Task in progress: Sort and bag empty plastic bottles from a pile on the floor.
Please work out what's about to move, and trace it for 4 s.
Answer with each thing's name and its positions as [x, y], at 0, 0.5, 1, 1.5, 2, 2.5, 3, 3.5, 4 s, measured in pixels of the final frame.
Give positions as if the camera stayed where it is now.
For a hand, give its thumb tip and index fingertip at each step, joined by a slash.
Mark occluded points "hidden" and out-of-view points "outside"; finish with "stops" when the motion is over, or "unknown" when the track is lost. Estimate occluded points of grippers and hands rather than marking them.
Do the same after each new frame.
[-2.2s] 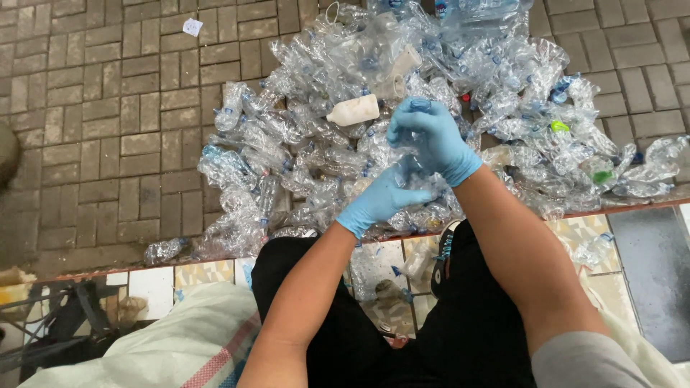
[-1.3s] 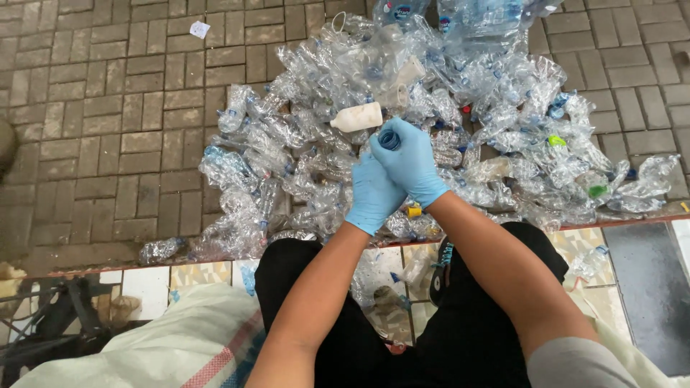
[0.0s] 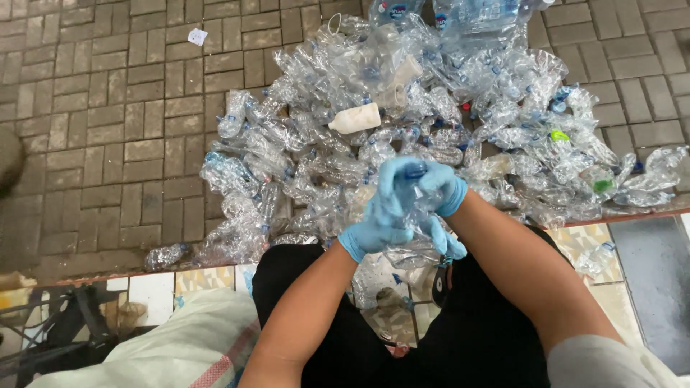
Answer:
clear plastic bottle with blue neck ring: [411, 210] [416, 215] [424, 211] [411, 187] [395, 161] [380, 158] [420, 209] [421, 191] [404, 170]
left hand: [412, 238]/[408, 231] [407, 241]/[417, 230] [395, 232]/[443, 218] [416, 221]/[411, 191] [419, 183]/[409, 167] [425, 177]/[417, 168] [429, 235]/[431, 233] [421, 209]/[425, 190] [416, 181]/[409, 171]
right hand: [426, 193]/[397, 186] [431, 204]/[406, 206] [449, 188]/[432, 193] [394, 151]/[398, 158] [376, 145]/[382, 143] [361, 140]/[370, 139] [436, 181]/[377, 181] [433, 103]/[419, 132] [398, 101]/[396, 125]

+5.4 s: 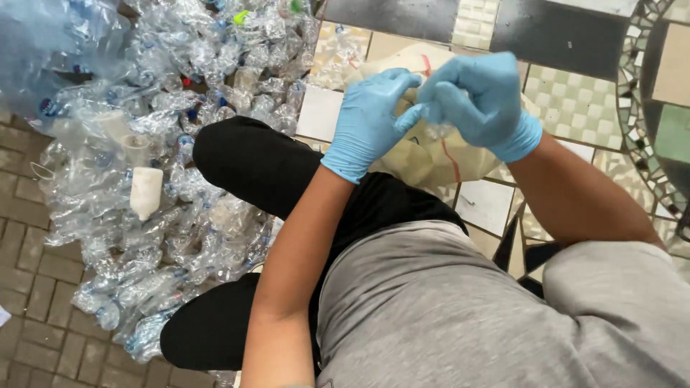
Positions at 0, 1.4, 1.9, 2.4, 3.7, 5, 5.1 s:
clear plastic bottle with blue neck ring: [225, 274] [225, 274] [235, 256] [240, 246] outside [133, 330] [175, 269]

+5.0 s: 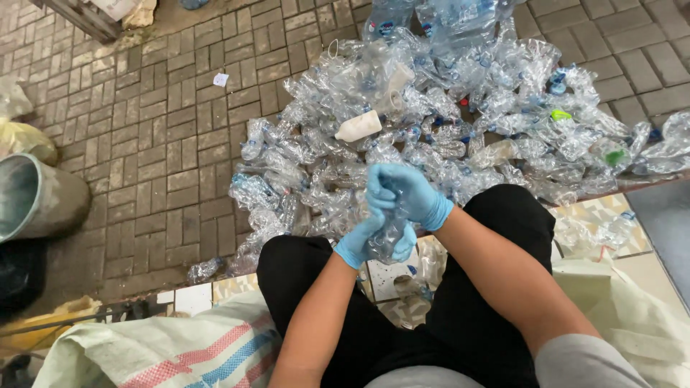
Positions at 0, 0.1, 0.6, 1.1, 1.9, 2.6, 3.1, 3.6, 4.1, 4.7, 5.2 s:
clear plastic bottle with blue neck ring: [388, 221] [389, 212] [367, 159] [381, 196] [381, 186] [378, 212] [552, 325] hidden hidden hidden hidden
left hand: [383, 215]/[403, 232] [384, 204]/[402, 205] [385, 184]/[373, 177] [401, 207]/[406, 215] [419, 201]/[417, 202] [434, 219]/[430, 208] [547, 338]/[556, 320] outside [594, 371]/[623, 338] [458, 273]/[459, 243] [389, 252]/[386, 232]
right hand: [388, 164]/[374, 185] [375, 156]/[371, 175] [350, 141]/[358, 146] [374, 166]/[361, 173] [367, 172]/[379, 172] [376, 182]/[389, 184] [521, 298]/[542, 307] outside outside [499, 293]/[502, 270] [379, 267]/[385, 258]

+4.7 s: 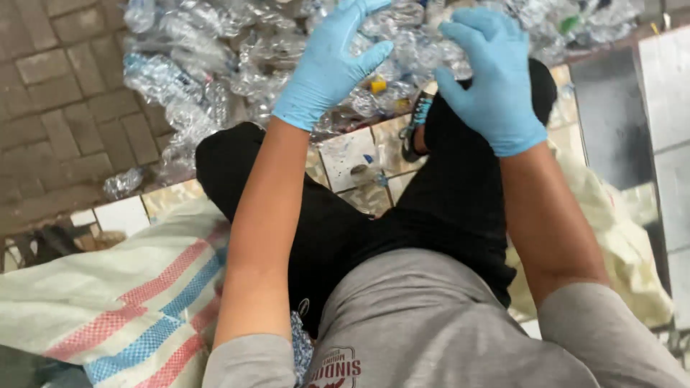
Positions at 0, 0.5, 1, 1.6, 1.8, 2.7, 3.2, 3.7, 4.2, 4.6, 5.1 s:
clear plastic bottle with blue neck ring: hidden hidden hidden outside [255, 23] [297, 42] [293, 56] [297, 39] [287, 49] [306, 70] [298, 45]
left hand: [386, 50]/[385, 1] [311, 70]/[306, 47] [297, 69]/[294, 53] [269, 14]/[293, 22] [277, 30]/[284, 26] [316, 74]/[299, 65] [313, 78]/[311, 78] [316, 61]/[304, 56] [305, 56]/[315, 66] [315, 67]/[320, 76] [313, 66]/[307, 63]
right hand: [436, 72]/[440, 33] [314, 112]/[320, 101] [330, 102]/[331, 95] [292, 36]/[279, 24] [283, 80]/[266, 53] [278, 27]/[284, 14] [279, 17]/[263, 13] [285, 32]/[282, 14] [278, 38]/[262, 10] [287, 31]/[290, 35] [279, 38]/[289, 29]

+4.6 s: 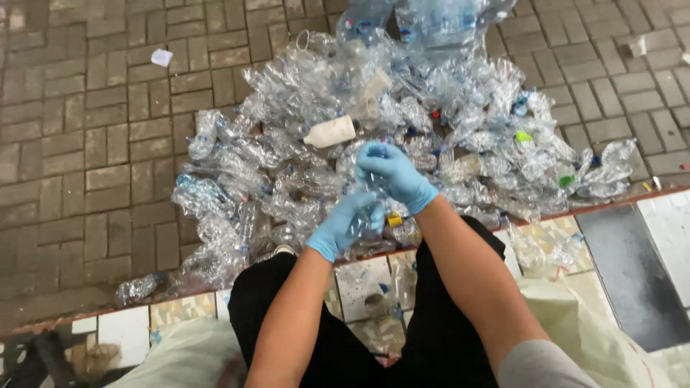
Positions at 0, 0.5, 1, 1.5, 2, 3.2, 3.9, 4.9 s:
clear plastic bottle with blue neck ring: [369, 194] [361, 169] [383, 200] [371, 190] [369, 168] [565, 326] hidden hidden
pale yellow woven sack: [588, 329] [588, 329] [588, 329] [588, 329] [588, 329] [588, 329] outside outside
left hand: [377, 192]/[381, 200] [372, 188]/[366, 185] [385, 196]/[402, 211] [358, 184]/[392, 208] [388, 191]/[382, 189] [552, 346]/[578, 317] [556, 350]/[579, 338] [623, 252]/[622, 245]
right hand: [359, 160]/[360, 162] [346, 161]/[355, 155] [407, 134]/[358, 147] [388, 185]/[361, 139] [357, 166]/[358, 142] [546, 324]/[594, 302] outside outside

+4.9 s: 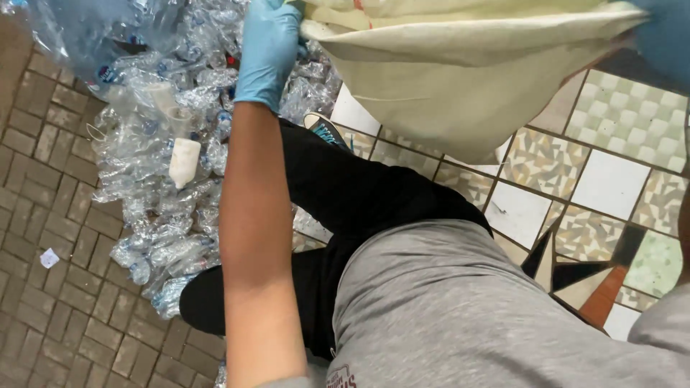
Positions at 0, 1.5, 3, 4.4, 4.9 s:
crumpled clear bottle with blue neck: hidden [275, 137] [275, 137] [145, 165] [142, 162]
pale yellow woven sack: [458, 65] [585, 32] stops
left hand: [299, 3]/outside [194, 181]/[171, 170] [198, 186]/[180, 192] [178, 200]/[168, 184] [179, 192]/[155, 180]
right hand: [598, 68]/[585, 44] [250, 125]/[241, 105] [227, 176]/[225, 150] [122, 165]/[91, 153] [132, 170]/[108, 147]

